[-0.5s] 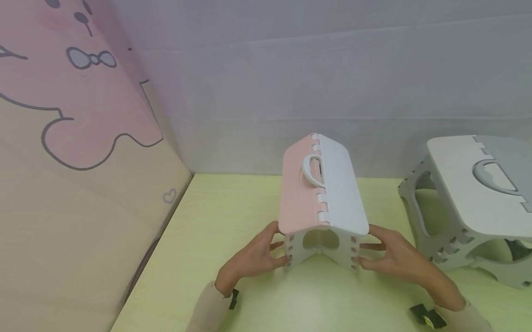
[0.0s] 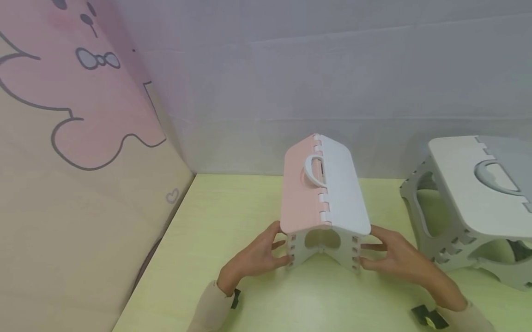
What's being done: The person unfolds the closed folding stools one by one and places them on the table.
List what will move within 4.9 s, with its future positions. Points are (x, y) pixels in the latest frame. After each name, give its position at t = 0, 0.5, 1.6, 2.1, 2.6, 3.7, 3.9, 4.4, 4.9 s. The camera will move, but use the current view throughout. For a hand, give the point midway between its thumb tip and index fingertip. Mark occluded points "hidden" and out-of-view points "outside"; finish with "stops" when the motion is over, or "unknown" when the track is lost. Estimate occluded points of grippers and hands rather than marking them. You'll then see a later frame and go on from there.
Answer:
left hand: (291, 242) (293, 242) (291, 242) (290, 242) (280, 234) (266, 208) (268, 207) (274, 204) (282, 202)
right hand: (350, 245) (349, 245) (349, 245) (358, 240) (362, 232) (372, 208) (370, 205) (364, 199) (356, 200)

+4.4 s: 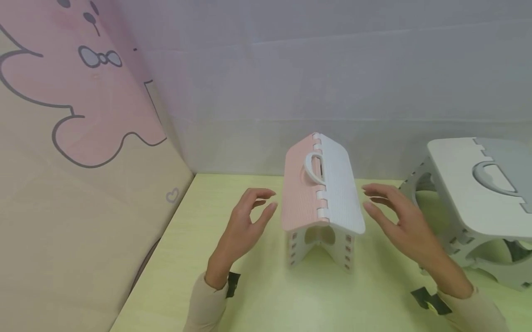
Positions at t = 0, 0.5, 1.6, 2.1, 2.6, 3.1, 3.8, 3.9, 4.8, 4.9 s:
left hand: (274, 202) (282, 200) (302, 203) stops
right hand: (364, 198) (356, 199) (334, 202) stops

